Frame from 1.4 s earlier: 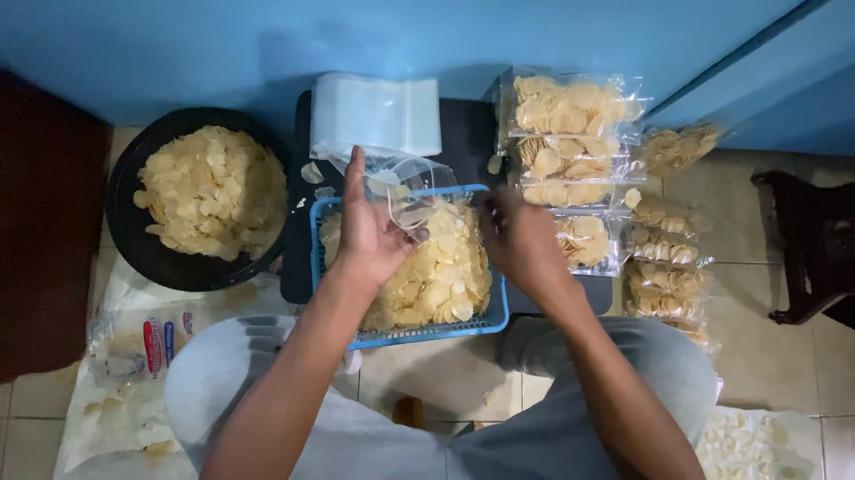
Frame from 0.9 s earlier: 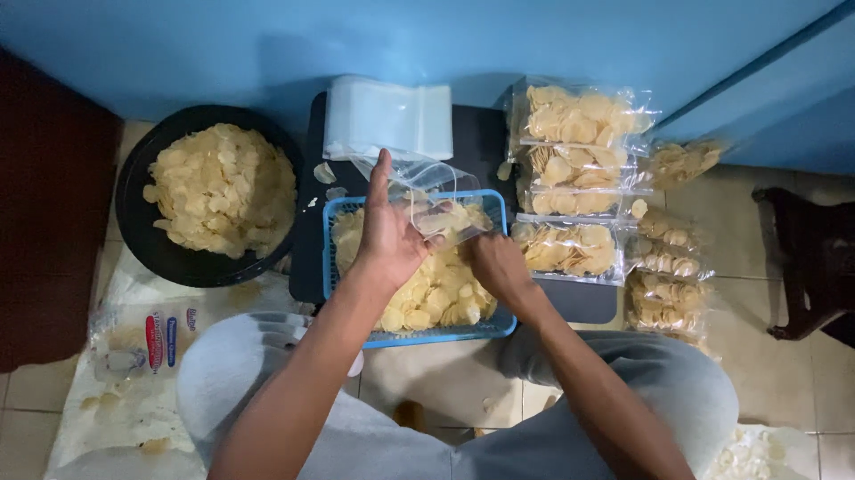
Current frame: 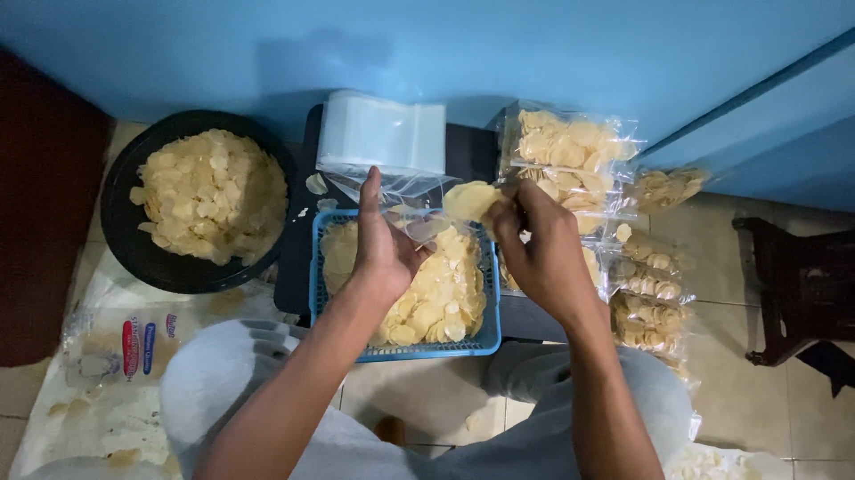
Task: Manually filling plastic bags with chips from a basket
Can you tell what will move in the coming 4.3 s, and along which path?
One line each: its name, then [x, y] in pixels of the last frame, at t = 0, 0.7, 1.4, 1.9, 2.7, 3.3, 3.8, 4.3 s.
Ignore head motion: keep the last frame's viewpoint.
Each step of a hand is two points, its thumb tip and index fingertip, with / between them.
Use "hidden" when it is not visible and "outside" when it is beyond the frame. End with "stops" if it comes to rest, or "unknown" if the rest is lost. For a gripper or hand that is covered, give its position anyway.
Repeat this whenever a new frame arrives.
clear plastic bag: [407, 205] [431, 205] [434, 206] [485, 165] [449, 197] [469, 210] [412, 174] [402, 173]
small bunch of yellow chips: [472, 201] [451, 211] [430, 206] [475, 199] [447, 232] [468, 248] [418, 207] [406, 209]
left hand: [368, 162]/[410, 203] [397, 160]/[442, 197] [384, 156]/[451, 180] [473, 214]/[398, 139] [460, 227]/[415, 122] [470, 262]/[474, 163] [470, 229]/[413, 135] [449, 217]/[382, 123]
right hand: [507, 206]/[503, 209] [469, 203]/[475, 211] [489, 223]/[464, 197] [517, 200]/[514, 200] [471, 227]/[465, 218] [489, 234]/[498, 213] [551, 206]/[547, 183] [440, 256]/[449, 230]

